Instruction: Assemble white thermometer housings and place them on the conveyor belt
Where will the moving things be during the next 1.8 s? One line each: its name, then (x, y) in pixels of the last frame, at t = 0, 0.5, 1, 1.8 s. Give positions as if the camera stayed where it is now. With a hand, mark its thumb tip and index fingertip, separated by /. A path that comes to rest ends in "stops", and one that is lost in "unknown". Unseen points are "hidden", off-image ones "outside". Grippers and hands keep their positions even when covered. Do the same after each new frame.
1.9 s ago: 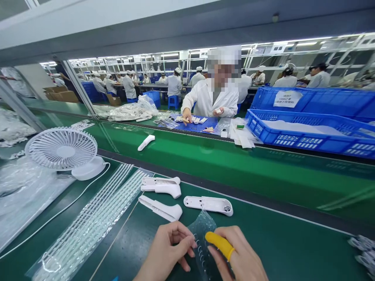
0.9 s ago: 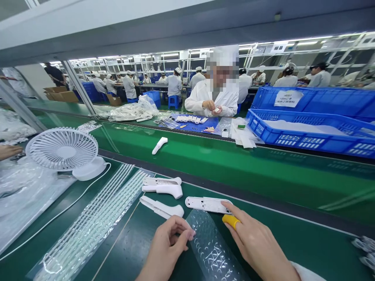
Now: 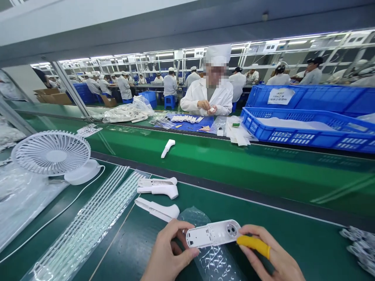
white thermometer housing: (213, 233) (215, 238) (214, 239) (241, 169)
left hand: (195, 247)/(195, 230) (198, 251)/(198, 233) (197, 251)/(198, 232) (188, 230)/(185, 209)
right hand: (243, 242)/(240, 235) (250, 238)/(230, 221) (253, 236)/(231, 216) (254, 174)/(256, 182)

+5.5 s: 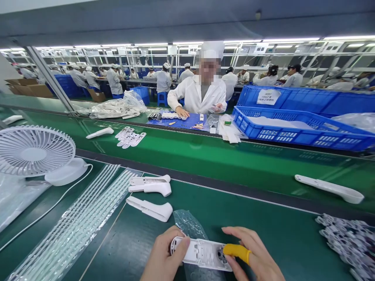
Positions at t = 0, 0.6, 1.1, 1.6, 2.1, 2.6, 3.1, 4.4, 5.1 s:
clear plastic sticker sheet: (193, 234) (193, 237) (198, 259) (201, 262) (201, 263) (200, 249) (193, 245) (193, 239) (199, 241)
white thermometer housing: (202, 254) (200, 250) (202, 246) (206, 245) (208, 244) (224, 166) (278, 176) stops
white thermometer housing: (150, 181) (150, 181) (150, 181) (150, 181) (150, 181) (150, 181) (150, 181) (150, 181) (206, 228)
left hand: (190, 232)/(186, 253) (189, 232)/(185, 252) (188, 231)/(185, 251) (190, 236)/(187, 257) (190, 237)/(190, 255) (183, 225)/(185, 214) (186, 230)/(178, 212) (182, 252)/(196, 240) (191, 241)/(185, 218)
right hand: (228, 252)/(228, 257) (243, 264)/(240, 278) (228, 256)/(221, 232) (229, 253)/(220, 231) (229, 253)/(219, 232) (235, 169)/(234, 170) (198, 227)/(191, 232) (163, 187)/(163, 186) (240, 242)/(227, 236)

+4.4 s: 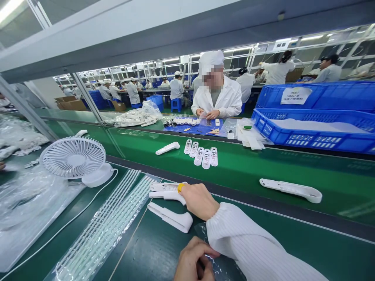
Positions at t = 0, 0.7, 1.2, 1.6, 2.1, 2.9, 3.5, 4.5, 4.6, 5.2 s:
clear plastic sticker sheet: (216, 256) (224, 260) (212, 236) (213, 239) (213, 238) (219, 258) (209, 254) hidden hidden (221, 260)
white thermometer housing: (169, 188) (234, 246) (247, 258) (246, 260) (250, 259) (250, 185) (334, 200) stops
white thermometer housing: (168, 148) (168, 148) (168, 148) (168, 148) (168, 148) (168, 148) (168, 148) (227, 159) (229, 159) (220, 232)
left hand: (205, 269)/(219, 259) (215, 259)/(206, 231) (216, 269)/(214, 244) (216, 270)/(216, 246) (215, 267)/(216, 245) (209, 243)/(203, 225) (204, 238)/(196, 220) unknown
right hand: (181, 195)/(182, 194) (276, 270)/(258, 259) (271, 258)/(266, 255) (285, 275)/(255, 256) (273, 274)/(265, 245) (269, 189)/(264, 193) (213, 235)/(206, 241) (233, 169)/(232, 167) (231, 168)/(231, 164) (241, 248)/(227, 244)

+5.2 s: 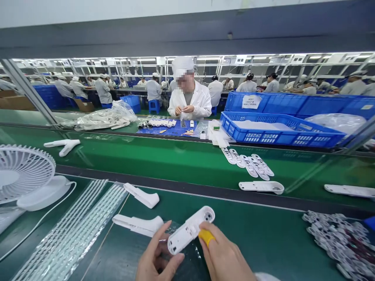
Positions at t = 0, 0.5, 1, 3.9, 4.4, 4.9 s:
white thermometer housing: (191, 229) (191, 248) (193, 244) (255, 186) stops
white thermometer housing: hidden hidden hidden hidden (212, 218) (197, 221)
left hand: (179, 245)/(169, 224) (182, 253)/(177, 236) (181, 259)/(179, 239) unknown
right hand: (207, 241)/(196, 240) (225, 231)/(221, 236) (235, 236)/(212, 227) unknown

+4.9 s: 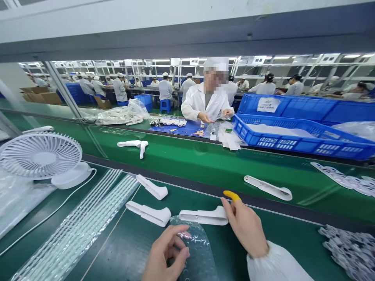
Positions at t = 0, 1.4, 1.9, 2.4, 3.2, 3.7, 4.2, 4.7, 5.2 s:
clear plastic sticker sheet: (195, 250) (189, 243) (188, 248) (191, 264) (192, 256) (191, 238) (189, 235) stops
white thermometer housing: (204, 216) (204, 216) (204, 216) (204, 216) (217, 229) (210, 248) (211, 248) stops
left hand: (189, 241)/(190, 226) (186, 237)/(174, 210) (191, 243)/(171, 210) (191, 246)/(176, 209) (188, 241)/(189, 236) (194, 264)/(196, 238) (196, 266)/(197, 241) stops

